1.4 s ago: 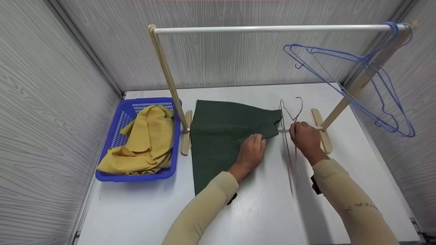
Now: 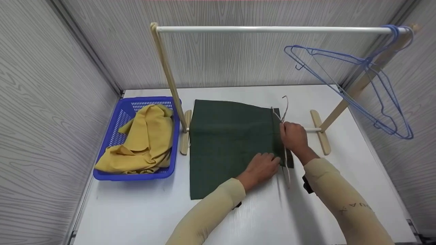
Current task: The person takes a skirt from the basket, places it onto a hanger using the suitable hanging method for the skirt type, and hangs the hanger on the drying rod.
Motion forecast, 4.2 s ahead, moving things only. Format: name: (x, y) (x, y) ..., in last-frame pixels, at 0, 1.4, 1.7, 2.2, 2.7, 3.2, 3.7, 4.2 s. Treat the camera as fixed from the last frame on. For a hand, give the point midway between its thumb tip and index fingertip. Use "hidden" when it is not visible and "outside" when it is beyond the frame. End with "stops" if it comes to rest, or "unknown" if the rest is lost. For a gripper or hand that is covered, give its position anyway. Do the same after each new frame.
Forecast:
pink wire hanger: (284, 140) (262, 147) (262, 148) (262, 149) (254, 147) (246, 143) (238, 140) (236, 140)
left hand: (273, 161) (255, 135) (255, 137) (258, 136) (252, 132) (244, 128) (235, 126) (233, 127)
right hand: (280, 126) (258, 142) (271, 141) (273, 147) stops

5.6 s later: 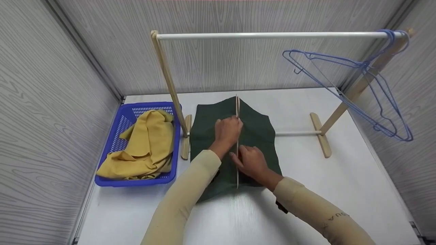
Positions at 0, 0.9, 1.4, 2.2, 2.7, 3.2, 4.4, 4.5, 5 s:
dark green skirt: (237, 144) (234, 143) (238, 136) (260, 123) (270, 118) (272, 113) (318, 111) (320, 111) (321, 116)
pink wire hanger: (238, 140) (248, 122) (257, 109) (277, 90) (291, 85) (304, 78) (353, 76) (356, 76) (362, 78)
left hand: (235, 120) (214, 120) (193, 128) (173, 136) (173, 137) (174, 137) (174, 136) (173, 136) (157, 136)
right hand: (234, 151) (249, 136) (259, 125) (281, 111) (297, 107) (308, 100) (353, 97) (356, 97) (366, 101)

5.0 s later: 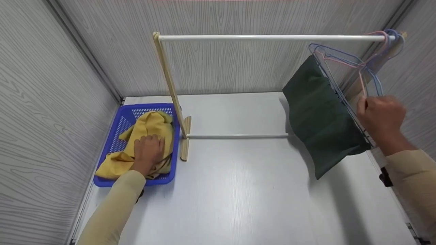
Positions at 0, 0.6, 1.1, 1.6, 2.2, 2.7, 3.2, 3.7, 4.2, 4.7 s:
mustard yellow skirt: (140, 146) (143, 147) (144, 146) (144, 144) (146, 142) (156, 138) (174, 135) (180, 132) (191, 140) (199, 143)
left hand: (156, 137) (139, 151) (145, 152) (149, 140) (169, 134) (182, 130) (201, 125) (212, 116) (226, 111) (232, 109)
right hand: (364, 103) (362, 104) (362, 96) (353, 95) (327, 102) (315, 103) (299, 106) (271, 114) (237, 127) (224, 133)

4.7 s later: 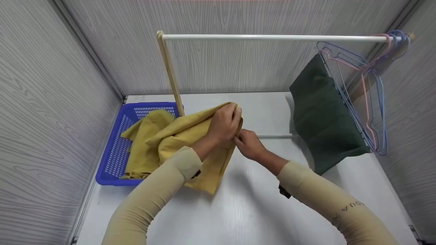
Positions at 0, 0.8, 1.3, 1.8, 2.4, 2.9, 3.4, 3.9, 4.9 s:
mustard yellow skirt: (201, 143) (221, 142) (244, 135) (276, 136) (273, 143) (266, 143) (256, 140) (255, 140) (252, 143)
left hand: (235, 110) (224, 104) (233, 104) (241, 97) (239, 104) (232, 108) (223, 106) (215, 110) (215, 116)
right hand: (226, 133) (252, 109) (264, 90) (264, 93) (253, 111) (258, 115) (266, 111) (271, 117) (283, 121)

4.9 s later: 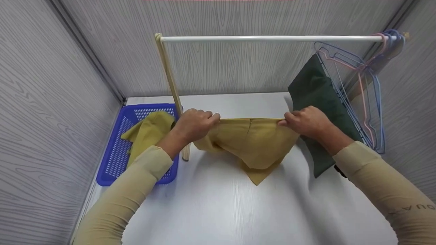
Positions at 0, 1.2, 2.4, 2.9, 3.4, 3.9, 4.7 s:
mustard yellow skirt: (251, 143) (252, 148) (252, 150) (252, 151) (254, 151) (256, 149) (250, 145)
left hand: (213, 117) (235, 124) (232, 118) (235, 122) (238, 127) (228, 131) (206, 135)
right hand: (281, 121) (275, 128) (251, 125) (248, 121) (250, 116) (256, 109) (277, 96)

